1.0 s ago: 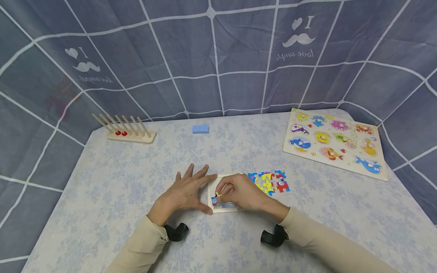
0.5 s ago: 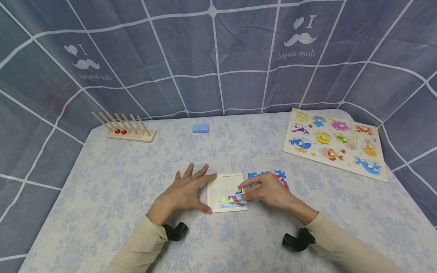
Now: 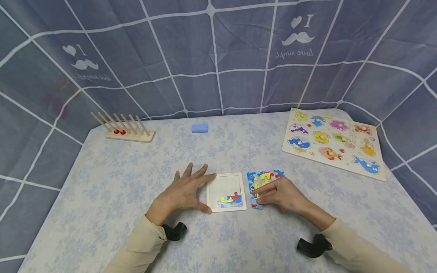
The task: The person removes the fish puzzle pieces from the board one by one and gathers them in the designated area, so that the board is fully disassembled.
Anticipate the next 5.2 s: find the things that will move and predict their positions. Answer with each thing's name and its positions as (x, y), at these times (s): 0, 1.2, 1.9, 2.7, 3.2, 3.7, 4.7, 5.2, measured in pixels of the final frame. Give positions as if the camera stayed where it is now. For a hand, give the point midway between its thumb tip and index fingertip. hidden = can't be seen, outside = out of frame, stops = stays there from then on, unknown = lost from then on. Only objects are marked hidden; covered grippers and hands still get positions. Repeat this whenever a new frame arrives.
yellow and blue puzzle piece: (226, 202) (226, 202) (225, 202) (224, 210) (231, 198) (258, 198) (269, 201) (271, 202)
right hand: (253, 199) (248, 197) (228, 203) (227, 213) (231, 199) (255, 199) (272, 199) (268, 193)

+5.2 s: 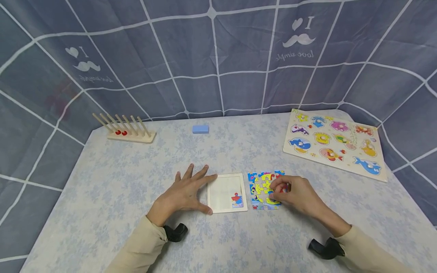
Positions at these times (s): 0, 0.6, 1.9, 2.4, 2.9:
red and blue corner puzzle piece: (238, 200) (238, 201) (240, 199) (277, 191) hidden
right hand: (268, 194) (237, 197) (237, 198) (273, 191) unknown

